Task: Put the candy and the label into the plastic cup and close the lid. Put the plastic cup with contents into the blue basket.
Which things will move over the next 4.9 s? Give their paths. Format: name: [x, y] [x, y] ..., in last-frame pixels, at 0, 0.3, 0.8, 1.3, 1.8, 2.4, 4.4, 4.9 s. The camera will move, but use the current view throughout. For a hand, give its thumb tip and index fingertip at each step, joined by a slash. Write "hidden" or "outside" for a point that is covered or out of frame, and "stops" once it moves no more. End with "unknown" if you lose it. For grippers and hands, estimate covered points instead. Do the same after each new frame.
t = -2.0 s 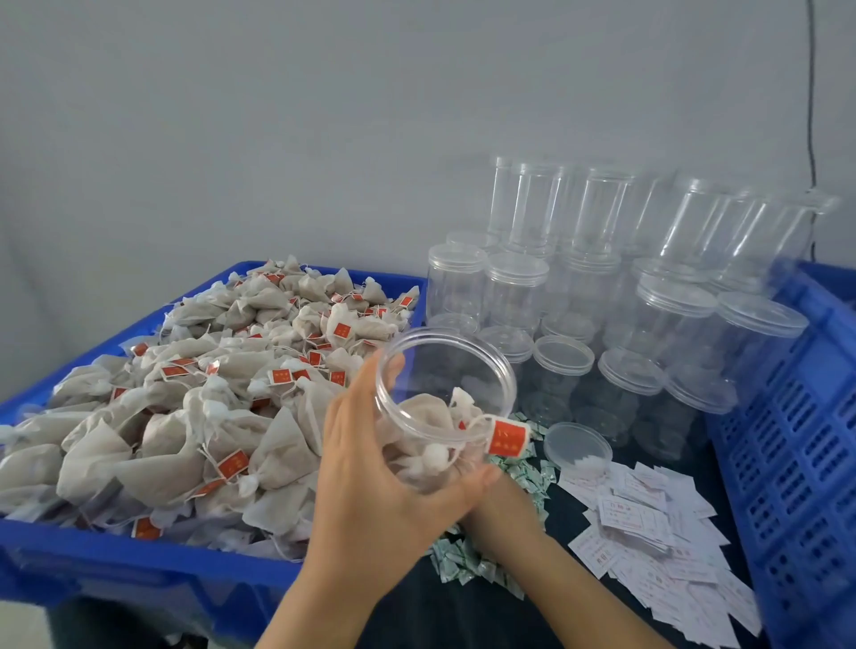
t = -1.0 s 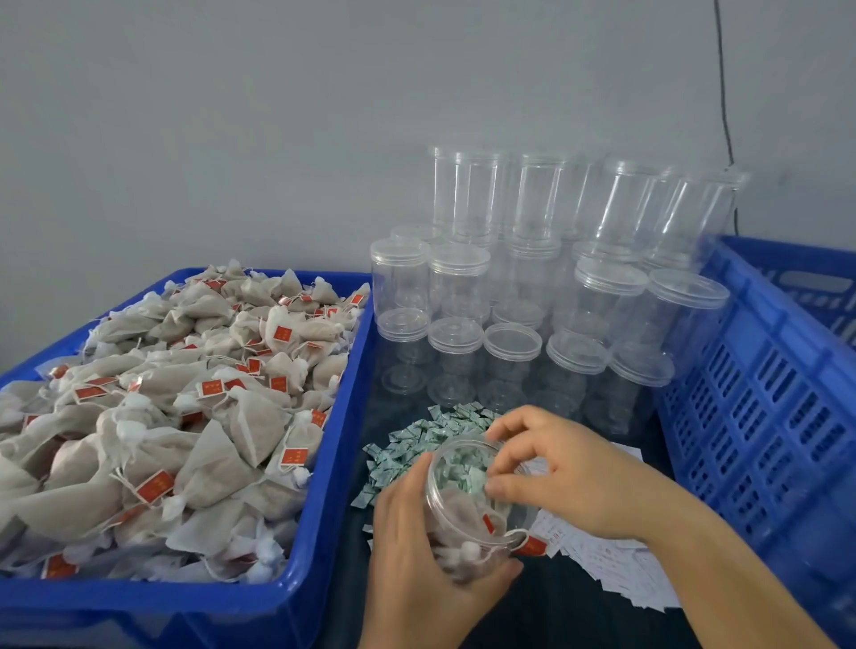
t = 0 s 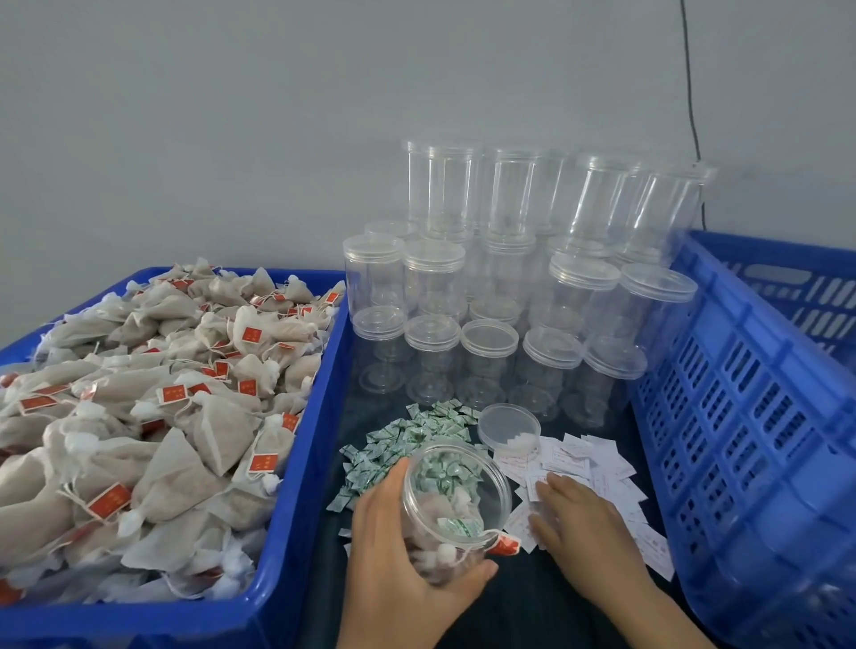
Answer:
clear plastic jar with tea bags: [451, 513] [449, 515] [453, 519] [466, 516] [485, 537] [488, 523] hidden hidden
white paper label: hidden [552, 489] [550, 489] [505, 460] [485, 527] [490, 515] hidden hidden
left hand: [497, 578]/[432, 447] [493, 587]/[426, 457] [500, 586]/[445, 455] [519, 589]/[444, 459] [530, 622]/[456, 469] [542, 605]/[462, 457] [585, 516]/[550, 443] [590, 516]/[553, 442]
right hand: [526, 502]/[529, 464] [550, 501]/[553, 513] [556, 480]/[552, 490] [519, 470]/[519, 465] [486, 497]/[481, 524] [471, 557]/[431, 417] unknown

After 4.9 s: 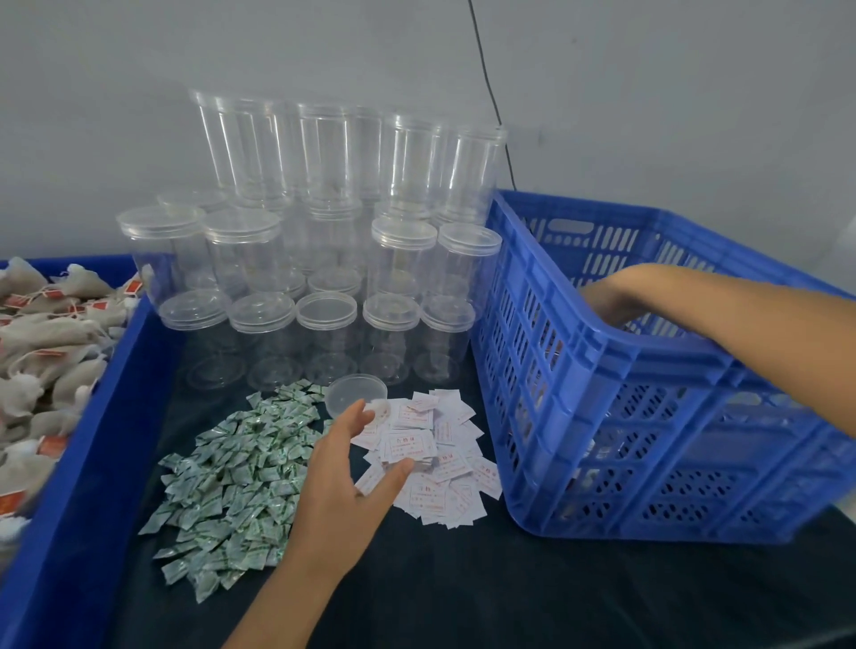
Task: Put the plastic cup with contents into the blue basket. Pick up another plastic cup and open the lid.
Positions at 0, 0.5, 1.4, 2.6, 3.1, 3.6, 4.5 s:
clear plastic jar: [330, 343] [330, 343] [326, 341] [317, 478] [291, 481] [275, 477] [261, 461]
clear plastic screw lid: [326, 309] [326, 309] [321, 308] [323, 445] [320, 472] [294, 469] [352, 345]
left hand: [410, 464]/[372, 403] [360, 456]/[326, 396] [309, 482]/[279, 413] [352, 537]/[293, 451] [317, 554]/[287, 442] [314, 542]/[274, 439] [300, 500]/[222, 416]
right hand: [571, 350]/[570, 352] [449, 113]/[437, 111] [296, 329]/[317, 306] [283, 460]/[304, 405] [290, 422]/[309, 378] [276, 506]/[292, 352] [342, 358]/[375, 333]

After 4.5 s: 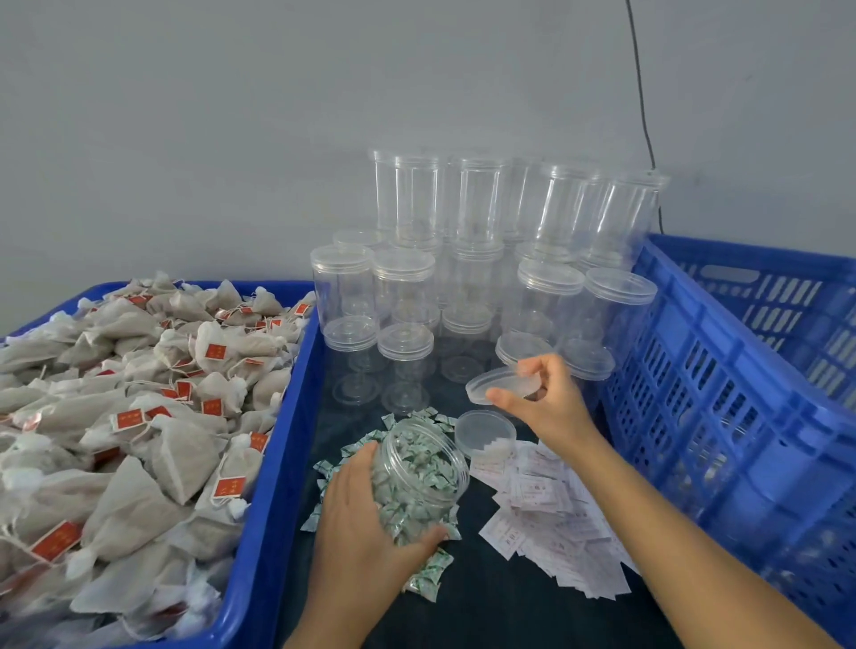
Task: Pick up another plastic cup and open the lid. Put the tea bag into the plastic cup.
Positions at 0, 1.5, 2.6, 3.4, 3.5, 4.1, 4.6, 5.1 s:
clear plastic jar: [412, 484] [295, 442] [356, 533] [409, 538] [406, 541] [394, 549] [404, 541] [402, 545]
clear plastic screw lid: [503, 385] hidden [482, 429] stops
tea bag with red tag: hidden hidden [229, 402] [396, 535] [394, 547] [386, 570] [402, 569] [401, 572]
left hand: [452, 533]/[385, 437] [385, 492]/[279, 399] [206, 383]/[217, 382] [389, 494]/[394, 503] [394, 511]/[391, 520] [394, 515]/[410, 509] [215, 442]/[227, 432] [204, 444]/[201, 446]
right hand: [485, 394]/[518, 374] [337, 394]/[316, 374] [326, 591]/[360, 443] [368, 601]/[394, 467] [365, 606]/[391, 463] [356, 614]/[386, 461] [378, 619]/[408, 464] [370, 624]/[405, 460]

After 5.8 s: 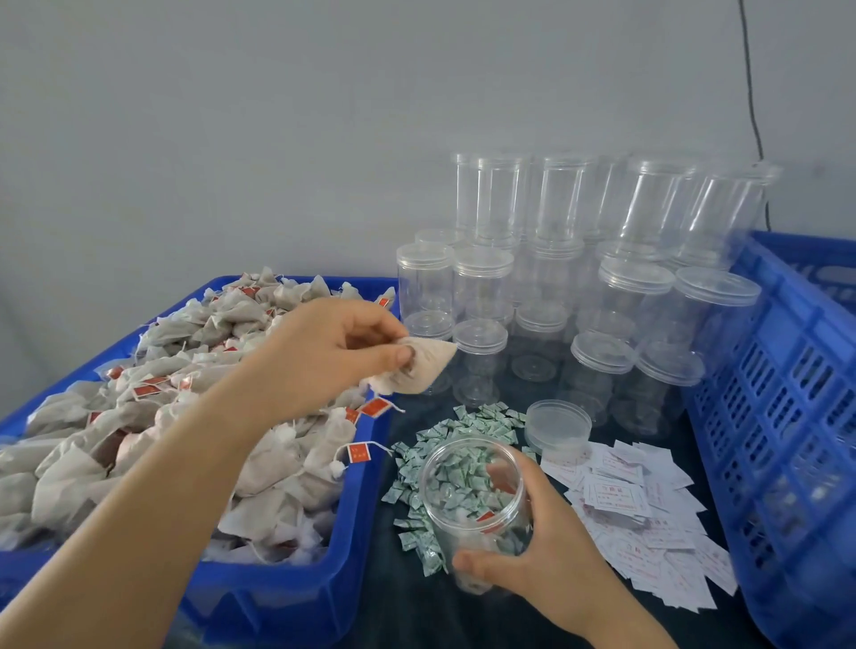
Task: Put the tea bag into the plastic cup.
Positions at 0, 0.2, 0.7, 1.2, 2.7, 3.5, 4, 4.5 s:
clear plastic jar: [477, 514] [482, 515] [491, 521] [486, 524] [486, 533] [487, 535] [494, 529] [500, 534]
tea bag with red tag: [417, 364] [485, 385] [489, 509] hidden hidden hidden hidden hidden
tea bag with red tag: hidden hidden hidden hidden hidden [323, 338] [430, 390] [502, 516]
left hand: [412, 355]/[417, 352] [469, 374]/[476, 369] [502, 476]/[500, 476] [502, 498]/[498, 479] [271, 392]/[289, 381] [308, 312]/[296, 318] [420, 369]/[404, 371] [501, 481]/[496, 485]
right hand: [452, 580]/[481, 441] [451, 580]/[479, 444] [456, 573]/[479, 457] [452, 587]/[480, 446] [460, 612]/[489, 471] [462, 602]/[494, 463] [469, 598]/[499, 459] [465, 597]/[480, 473]

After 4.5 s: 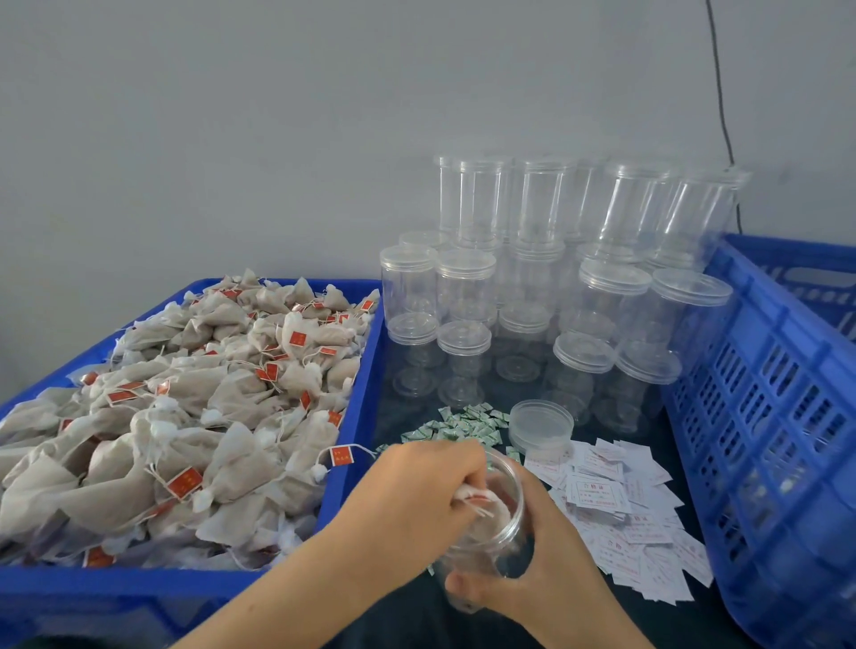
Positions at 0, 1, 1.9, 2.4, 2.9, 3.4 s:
clear plastic jar: [481, 533] hidden [489, 525] [475, 512] [437, 489] [446, 492]
tea bag with red tag: [483, 515] hidden [483, 538] [465, 529] [430, 508] [439, 512]
tea bag with red tag: hidden hidden hidden hidden [314, 382] [316, 335]
left hand: [482, 481]/[477, 484] [482, 548]/[472, 566] [359, 337]/[370, 318] [292, 401]/[296, 394] [315, 398]/[302, 369] [304, 342]/[294, 326]

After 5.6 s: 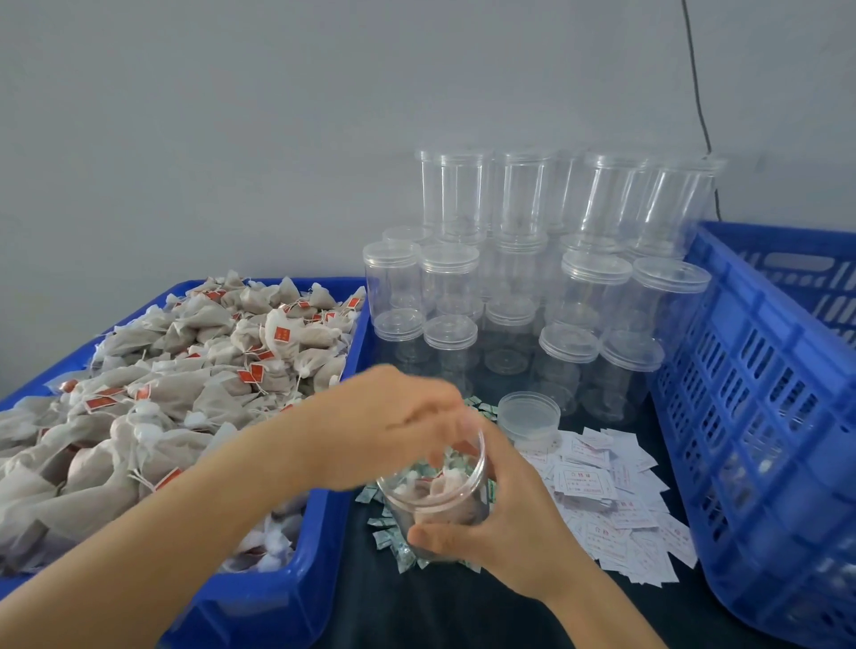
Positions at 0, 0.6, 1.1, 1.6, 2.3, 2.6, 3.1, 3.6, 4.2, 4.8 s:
clear plastic jar: [437, 490] [452, 482] [462, 485] [462, 490] [458, 492] [457, 497] [474, 493] [484, 489] [486, 486] [467, 497]
tea bag with red tag: [439, 491] [455, 501] [465, 501] [468, 505] [464, 505] [465, 508] hidden hidden hidden hidden
tea bag with red tag: hidden hidden hidden [267, 314] [371, 335] [444, 409] [475, 485] [473, 501] [484, 486] [465, 492]
left hand: [482, 420]/[466, 451] [290, 369]/[292, 356] [266, 363]/[273, 361] [245, 299]/[245, 302] [376, 341]/[376, 324] [464, 433]/[466, 399] [482, 478]/[496, 462] [514, 502]/[492, 492] [513, 516]/[500, 473] [497, 513]/[445, 431]
right hand: [404, 545]/[429, 420] [422, 558]/[456, 416] [426, 553]/[463, 417] [428, 562]/[463, 419] [428, 561]/[461, 423] [428, 566]/[455, 431] [436, 558]/[466, 427] [450, 543]/[482, 439] [452, 545]/[487, 421] [448, 556]/[462, 445]

